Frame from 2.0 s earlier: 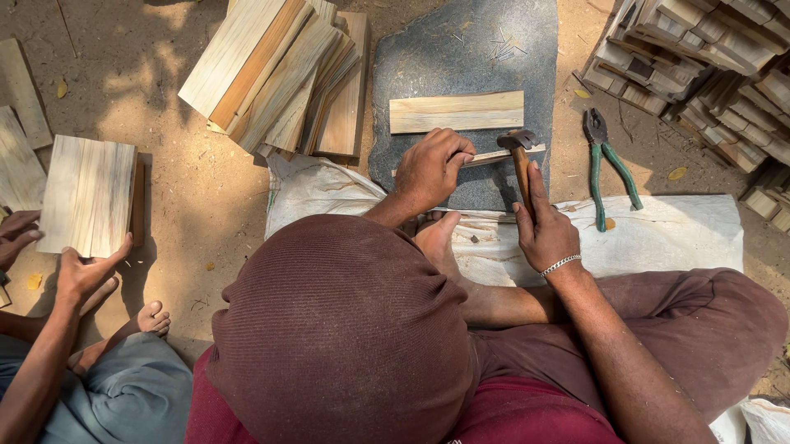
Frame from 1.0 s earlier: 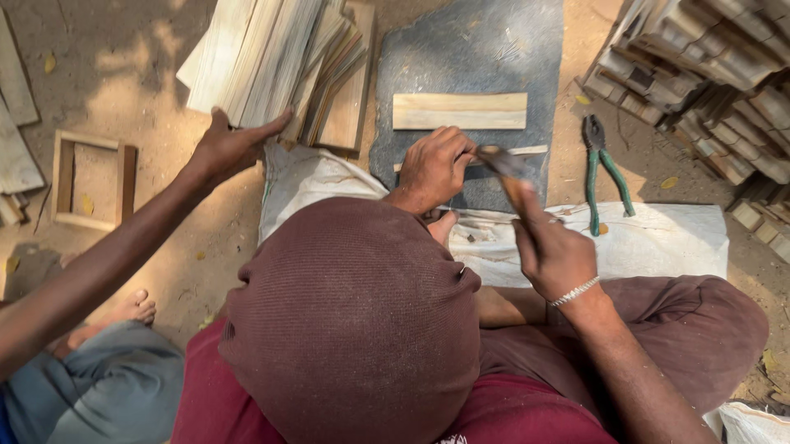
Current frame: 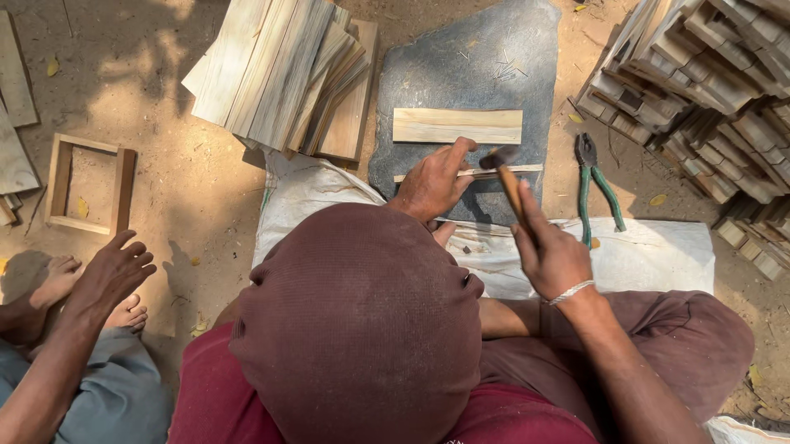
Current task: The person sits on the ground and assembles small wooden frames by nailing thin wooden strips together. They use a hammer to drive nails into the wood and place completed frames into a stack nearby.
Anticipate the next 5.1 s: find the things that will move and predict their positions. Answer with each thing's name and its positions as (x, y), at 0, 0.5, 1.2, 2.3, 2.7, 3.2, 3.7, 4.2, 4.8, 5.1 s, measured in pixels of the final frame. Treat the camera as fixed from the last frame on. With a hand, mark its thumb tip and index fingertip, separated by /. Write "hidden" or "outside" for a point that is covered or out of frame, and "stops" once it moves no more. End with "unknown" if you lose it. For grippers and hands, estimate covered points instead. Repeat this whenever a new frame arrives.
wooden-handled claw hammer: (512, 195) (513, 202) (505, 196) (553, 199) (553, 197) (572, 136) (568, 44) (553, 171) (593, 229) (722, 276)
pale wooden strip: (457, 126) (457, 126) (457, 126) (457, 126) (457, 126) (457, 126) (457, 126) (469, 145) (498, 185) (497, 187)
panel of joined wooden strips: (474, 173) (471, 173) (467, 189) (466, 188) (468, 189) (468, 190) (462, 193) (469, 198) (492, 196) (492, 195)
left hand: (473, 176)/(474, 147) (473, 183)/(473, 153) (460, 186)/(457, 174) (422, 167)/(408, 146) (420, 168)/(404, 140) (457, 222)/(455, 164) (454, 221)/(455, 171) (446, 168)/(409, 120) (425, 183)/(437, 175) (419, 190)/(436, 173)
right hand: (517, 235)/(531, 186) (517, 239)/(525, 192) (503, 223)/(516, 183) (542, 195)/(546, 180) (534, 200)/(543, 184) (555, 155)/(566, 153) (543, 64)/(549, 59) (530, 165)/(537, 160) (560, 229)/(578, 213) (705, 250)/(715, 230)

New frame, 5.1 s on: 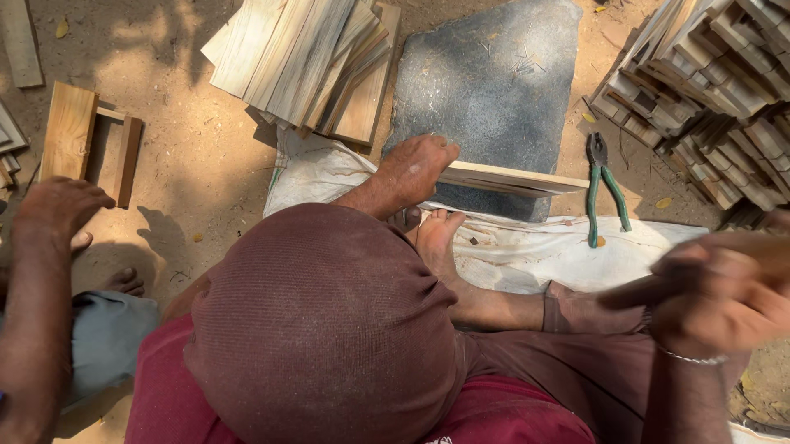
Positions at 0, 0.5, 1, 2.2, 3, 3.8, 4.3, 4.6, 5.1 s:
wooden-handled claw hammer: (728, 274) (722, 287) (589, 232) (524, 241) (602, 183) (562, 248) (615, 187) (559, 208) (552, 331)
pale wooden strip: (512, 174) (511, 175) (479, 143) (504, 118) (504, 132) (519, 142) (521, 141) (509, 146) (498, 202)
panel of joined wooden strips: (501, 185) (501, 185) (471, 186) (499, 146) (499, 153) (512, 156) (513, 156) (502, 162) (492, 229)
left hand: (428, 175)/(446, 159) (429, 182)/(447, 163) (431, 208)/(441, 164) (485, 128)/(484, 108) (484, 153)/(479, 144) (459, 145)/(467, 140) (454, 157)/(467, 147) (453, 155)/(466, 146) (445, 219)/(448, 200)
right hand: (714, 248)/(726, 229) (640, 257)/(637, 255) (568, 245)/(580, 234) (514, 246)/(513, 252) (574, 215)/(604, 197) (546, 268)/(555, 263) (576, 211)/(589, 210) (536, 230)/(552, 231) (550, 267)/(594, 236)

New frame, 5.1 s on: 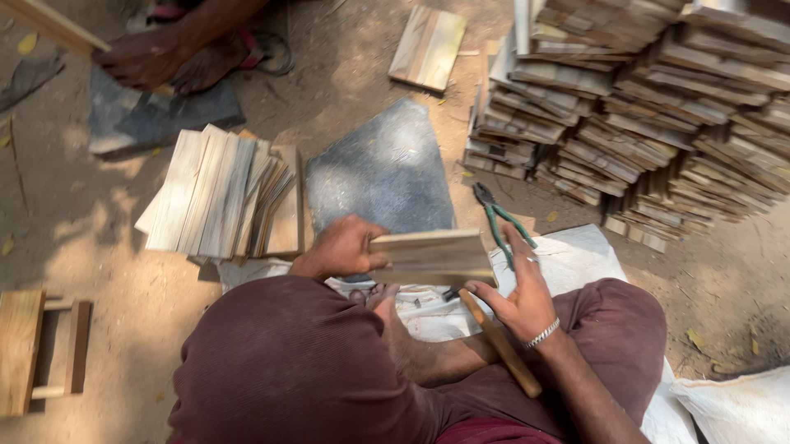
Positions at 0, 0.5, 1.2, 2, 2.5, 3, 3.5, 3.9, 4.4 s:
green-handled pliers: (497, 220) (497, 220) (497, 220) (497, 220) (497, 220) (497, 220) (506, 213) (521, 221) (521, 221)
set of whitish wooden slats: (201, 192) (201, 192) (201, 192) (201, 192) (201, 192) (201, 192) (201, 192) (201, 192) (238, 184)
left hand: (388, 267)/(387, 252) (357, 237)/(356, 218) (333, 250)/(331, 239) (255, 170)/(248, 136) (310, 264)/(311, 239) (328, 238)/(326, 210) (340, 261)/(340, 234) (314, 276)/(309, 249) (256, 187)/(222, 151)
right hand: (480, 279)/(503, 243) outside outside (486, 251)/(488, 240) (474, 263)/(477, 250) (473, 267)/(474, 251) (501, 236)/(515, 211) (547, 214)/(569, 197) (463, 256)/(461, 240)

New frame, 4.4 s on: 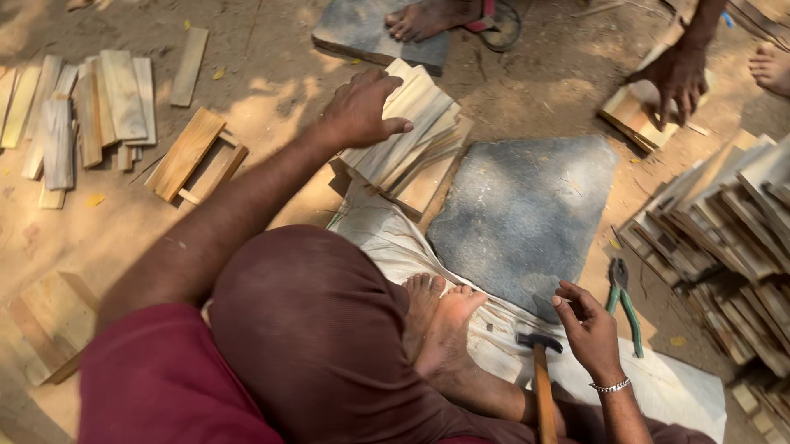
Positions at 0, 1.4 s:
set of whitish wooden slats: (397, 121) (496, 182)
left hand: (409, 131)/(396, 82) (469, 242)/(462, 177)
right hand: (555, 300)/(560, 282) (539, 219)/(565, 198)

